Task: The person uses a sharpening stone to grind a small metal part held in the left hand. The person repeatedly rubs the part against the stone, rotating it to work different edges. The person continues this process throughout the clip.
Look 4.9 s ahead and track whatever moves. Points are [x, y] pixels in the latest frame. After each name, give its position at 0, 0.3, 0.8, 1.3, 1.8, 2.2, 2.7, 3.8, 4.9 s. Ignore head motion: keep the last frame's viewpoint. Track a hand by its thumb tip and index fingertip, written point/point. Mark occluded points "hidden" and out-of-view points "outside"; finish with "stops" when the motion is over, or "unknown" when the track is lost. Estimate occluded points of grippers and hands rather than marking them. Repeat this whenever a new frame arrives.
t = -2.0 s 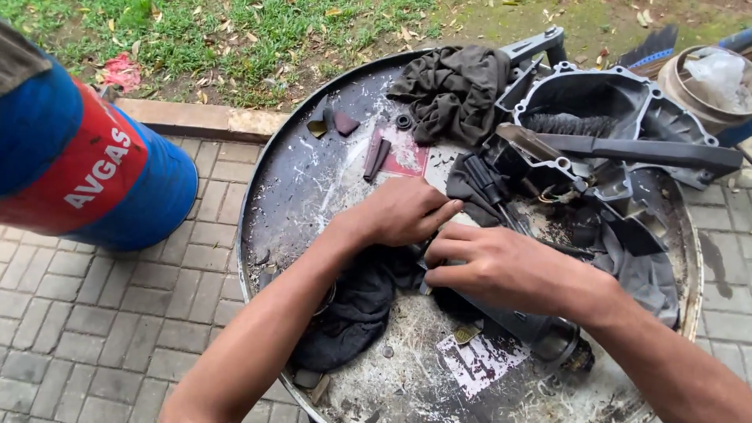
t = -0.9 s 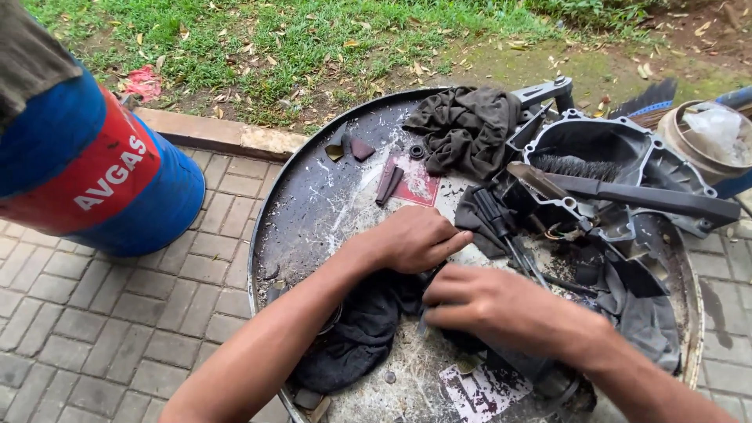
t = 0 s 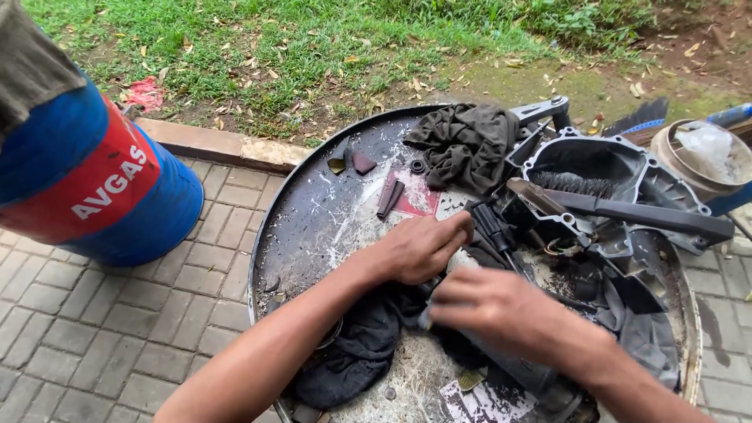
small dark grey piece of sandpaper: [427, 318] [435, 300] [427, 310] [439, 295] [434, 312] [446, 290] [428, 338] [440, 295] [444, 289]
right hand: [444, 319]/[435, 318] [456, 290]/[442, 301] [445, 296]/[431, 308] [456, 284]/[448, 293] [460, 303]/[437, 306] [460, 288]/[450, 287] [446, 323]/[437, 340] [463, 293]/[438, 293] [460, 289]/[450, 288]

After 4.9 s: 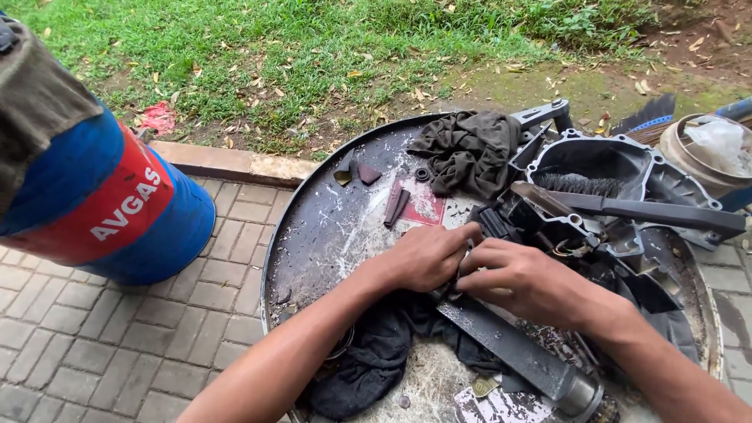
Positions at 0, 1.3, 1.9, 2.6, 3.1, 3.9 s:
small dark grey piece of sandpaper: [454, 295] [451, 322] [441, 347] [441, 342] [455, 295] [436, 321]
right hand: [469, 294]/[460, 293] [461, 321]/[449, 319] [455, 339]/[445, 344] [457, 334]/[447, 341] [469, 288]/[459, 294] [463, 316]/[442, 318]

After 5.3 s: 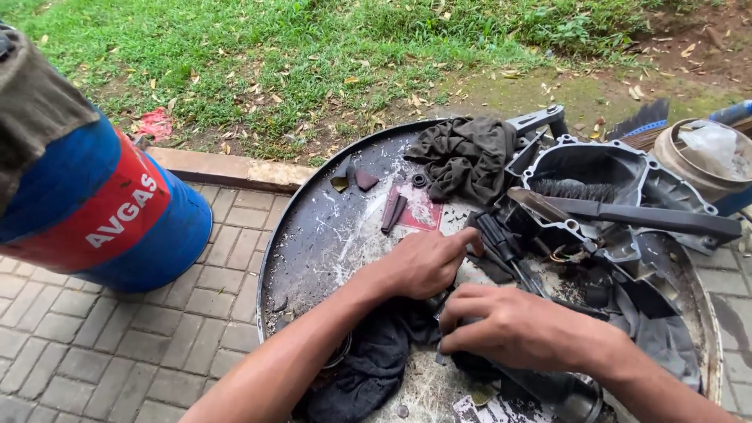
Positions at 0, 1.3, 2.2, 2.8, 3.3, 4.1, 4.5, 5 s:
small dark grey piece of sandpaper: [443, 352] [452, 313] [484, 388] [461, 392] [484, 301] [474, 307] [470, 308] [483, 299]
right hand: [452, 347]/[442, 348] [474, 312]/[455, 315] [470, 315]/[456, 306] [468, 392]/[471, 385] [486, 299]/[456, 289] [475, 298]/[467, 287] [468, 319]/[467, 307] [484, 314]/[465, 296]

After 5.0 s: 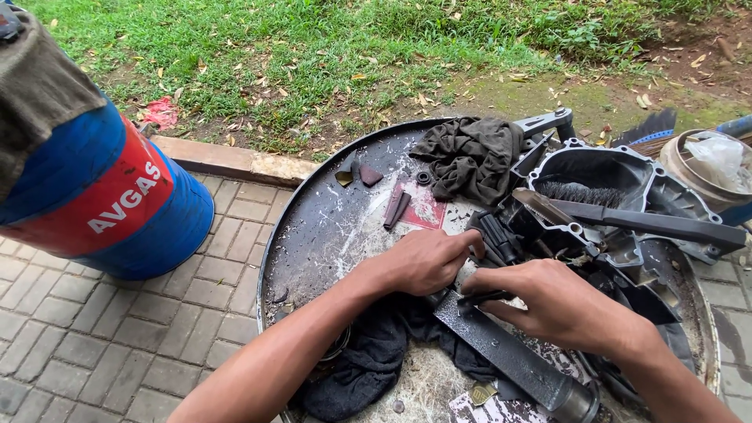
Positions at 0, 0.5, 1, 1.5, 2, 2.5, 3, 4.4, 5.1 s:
small dark grey piece of sandpaper: [484, 298] [452, 303] [436, 330] [453, 302] [444, 339] [447, 332] [454, 310] [443, 318] [428, 333]
right hand: [484, 313]/[467, 295] [471, 308]/[456, 298] [461, 340]/[443, 333] [481, 297]/[460, 299] [468, 339]/[445, 338] [474, 331]/[449, 331] [482, 303]/[457, 307] [484, 311]/[446, 320] [445, 339]/[438, 337]

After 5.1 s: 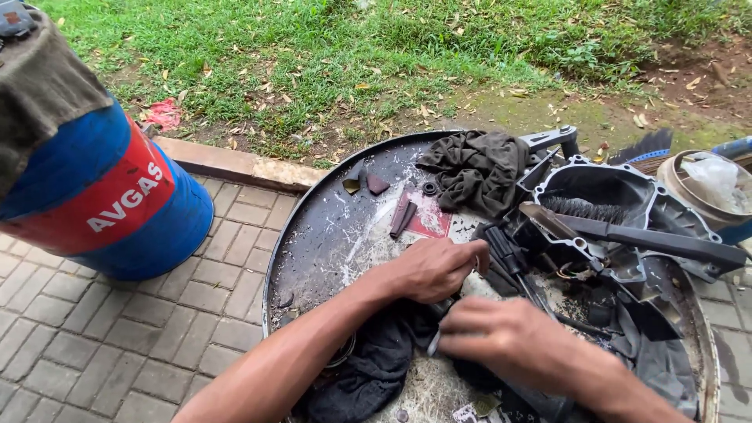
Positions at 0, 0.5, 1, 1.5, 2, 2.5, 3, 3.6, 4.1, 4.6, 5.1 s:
small dark grey piece of sandpaper: [435, 343] [452, 314] [440, 333] [457, 309] [438, 342] [454, 313] [443, 324] [484, 288] [464, 306] [441, 340] [441, 336]
right hand: [452, 349]/[445, 347] [481, 310]/[461, 312] [459, 336]/[450, 337] [481, 304]/[467, 308] [458, 341]/[447, 343] [482, 308]/[465, 313] [470, 323]/[447, 325] [499, 291]/[489, 287] [485, 302]/[469, 303] [459, 343]/[444, 343] [472, 330]/[451, 333]

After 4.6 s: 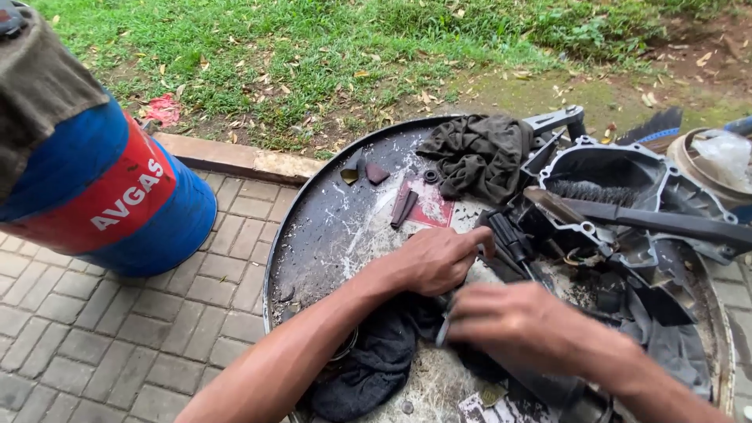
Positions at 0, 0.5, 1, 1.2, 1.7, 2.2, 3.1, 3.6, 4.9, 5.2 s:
small dark grey piece of sandpaper: [443, 333] [443, 328] [450, 315] [437, 334] [461, 297] [440, 330] [464, 293] [442, 335] [482, 287] [451, 321]
right hand: [461, 335]/[447, 336] [475, 321]/[454, 325] [484, 307]/[457, 313] [454, 345]/[446, 338] [480, 296]/[469, 299] [461, 340]/[450, 334] [486, 295]/[470, 295] [461, 333]/[449, 341] [503, 292]/[487, 284] [474, 329]/[460, 327]

